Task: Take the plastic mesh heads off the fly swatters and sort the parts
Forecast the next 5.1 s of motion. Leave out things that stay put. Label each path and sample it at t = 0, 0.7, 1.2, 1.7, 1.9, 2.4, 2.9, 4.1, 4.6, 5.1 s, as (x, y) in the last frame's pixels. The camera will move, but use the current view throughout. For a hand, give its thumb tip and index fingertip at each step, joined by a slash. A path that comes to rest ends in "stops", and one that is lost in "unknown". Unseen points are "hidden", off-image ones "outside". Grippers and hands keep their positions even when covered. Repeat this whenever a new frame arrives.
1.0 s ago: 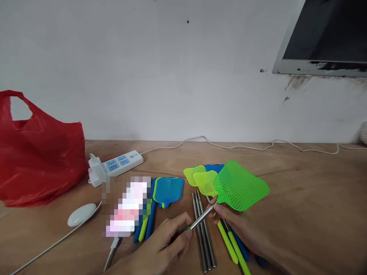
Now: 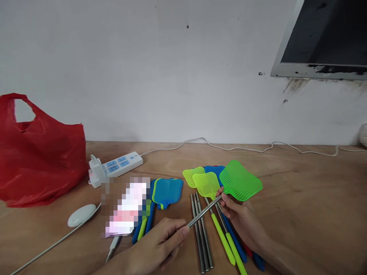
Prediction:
green mesh swatter head: (240, 181) (240, 180) (247, 186) (244, 185) (241, 186) (244, 183) (263, 171) (230, 166) (224, 173) (243, 177)
green handle grip: hidden hidden hidden (142, 270) (142, 271) (151, 268) (157, 259) hidden hidden (155, 204)
metal swatter rod: (204, 212) (202, 210) (201, 213) (200, 218) (199, 219) (201, 219) (209, 212) (228, 233) (233, 232) (197, 203)
left hand: (193, 228)/(180, 247) (193, 226)/(180, 248) (192, 226)/(182, 247) (189, 226)/(174, 248) (192, 231)/(185, 251) (195, 229)/(187, 251) (190, 232)/(186, 246) (156, 222)/(173, 194) (172, 207)/(178, 203) (181, 215)/(180, 225)
right hand: (222, 193)/(221, 191) (219, 195)/(215, 197) (218, 200)/(213, 205) (216, 202)/(211, 206) (215, 203)/(208, 208) (219, 200)/(215, 205) (236, 184)/(235, 189) (226, 184)/(219, 192) (226, 186)/(221, 195) (227, 185)/(221, 187)

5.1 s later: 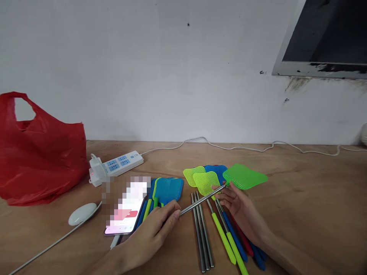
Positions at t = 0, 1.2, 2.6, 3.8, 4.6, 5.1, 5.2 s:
green mesh swatter head: (244, 176) (226, 183) (183, 188) (173, 190) stops
metal swatter rod: (198, 202) (184, 213) (164, 231) (222, 183) (226, 184) stops
left hand: (181, 214)/(180, 224) (189, 213)/(183, 227) (185, 207)/(182, 223) (187, 217)/(182, 232) (180, 213)/(181, 221) (179, 217)/(184, 210) (179, 218)/(184, 211)
right hand: (227, 184)/(222, 187) (232, 184)/(233, 197) (209, 189)/(209, 189) (222, 186)/(220, 193) (226, 184)/(219, 195) (228, 182)/(217, 187) (229, 182)/(220, 187)

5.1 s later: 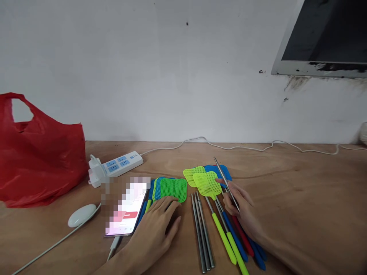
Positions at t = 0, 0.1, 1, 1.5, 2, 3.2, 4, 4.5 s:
metal swatter rod: (227, 184) (229, 185) (211, 224) (204, 226) (204, 230) stops
lime yellow mesh swatter head: (193, 175) (193, 175) (193, 175) (193, 175) (193, 175) (193, 175) (193, 163) (224, 154)
lime yellow handle grip: (224, 238) (224, 238) (224, 238) (224, 238) (224, 238) (225, 242) (240, 230) (225, 223)
metal swatter rod: (209, 204) (209, 204) (209, 204) (209, 204) (209, 204) (208, 202) (212, 191) (223, 187)
left hand: (179, 218)/(184, 210) (179, 218)/(184, 211) (185, 227)/(192, 230) (185, 234)/(198, 226) (184, 235)/(198, 225) (185, 234)/(198, 227) (184, 234)/(196, 229) (184, 233)/(195, 228)
right hand: (227, 183)/(217, 187) (228, 182)/(219, 187) (209, 218)/(205, 216) (208, 231)/(200, 232) (214, 210)/(215, 217) (212, 210)/(221, 214) (216, 200)/(220, 206) (218, 188)/(218, 194)

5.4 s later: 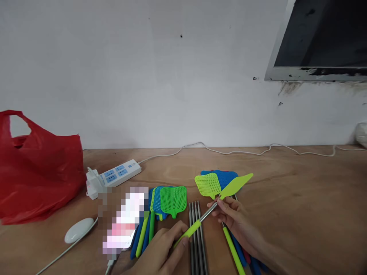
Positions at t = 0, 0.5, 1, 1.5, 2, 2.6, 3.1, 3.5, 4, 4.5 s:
lime yellow mesh swatter head: (236, 185) (241, 186) (242, 196) (242, 187) (235, 194) (243, 188) (243, 193) (245, 190) (239, 187) (233, 194)
lime yellow handle grip: (188, 233) (187, 234) (182, 243) hidden hidden hidden hidden hidden (175, 233) (177, 236)
metal swatter rod: (209, 212) (209, 212) (205, 222) (204, 222) (204, 223) (205, 223) (207, 222) (204, 221) (200, 216) (200, 218)
left hand: (191, 240)/(190, 249) (188, 236)/(189, 247) (196, 241)/(191, 251) (194, 235)/(183, 255) (197, 236)/(186, 254) (191, 240)/(176, 259) (195, 238)/(188, 255) (186, 240)/(173, 258) (182, 233)/(178, 249) (189, 231)/(186, 248)
right hand: (219, 200)/(215, 203) (220, 200)/(216, 201) (213, 212)/(211, 212) (218, 200)/(219, 201) (211, 212)/(209, 211) (220, 203)/(220, 205) (211, 214)/(210, 215) (218, 205)/(216, 207) (224, 192)/(216, 197) (208, 208)/(202, 212)

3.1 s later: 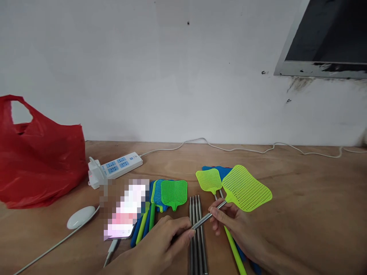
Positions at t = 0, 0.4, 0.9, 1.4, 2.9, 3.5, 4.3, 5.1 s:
lime yellow mesh swatter head: (246, 189) (248, 186) (242, 183) (236, 190) (241, 175) (217, 174) (185, 214) (179, 210)
lime yellow handle grip: hidden hidden (174, 225) (177, 228) (156, 231) (156, 237) stops
metal swatter rod: (207, 216) (204, 214) (200, 209) (200, 212) (213, 219) (237, 231) (242, 253) (246, 235)
left hand: (195, 231)/(187, 247) (186, 232)/(172, 249) (182, 226)/(176, 240) (189, 224)/(185, 240) (163, 205)/(161, 207) (171, 211)/(166, 221) (171, 205)/(169, 216) (173, 196)/(169, 211)
right hand: (212, 208)/(210, 209) (219, 199)/(217, 202) (226, 187)/(216, 192) (209, 202)/(203, 206) (224, 189)/(225, 201) (222, 190)/(226, 208) (209, 227)/(223, 256) (213, 198)/(211, 211)

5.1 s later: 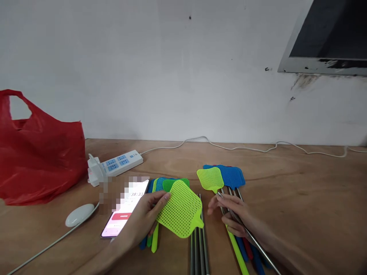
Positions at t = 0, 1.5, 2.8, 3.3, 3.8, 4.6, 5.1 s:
lime yellow mesh swatter head: (179, 209) (174, 192) stops
metal swatter rod: (249, 235) (245, 233) (194, 211) (196, 219) (223, 230) (206, 230) (208, 234)
left hand: (173, 194)/(169, 210) (165, 197)/(168, 193) (180, 221)/(175, 231) (185, 231)/(177, 244) (181, 233)/(181, 245) (183, 242)/(188, 245) (184, 243)/(190, 244)
right hand: (215, 197)/(212, 210) (229, 185)/(220, 203) (221, 196)/(216, 198) (221, 194)/(214, 199) (220, 190)/(219, 184) (214, 219)/(200, 201) (213, 219)/(200, 208)

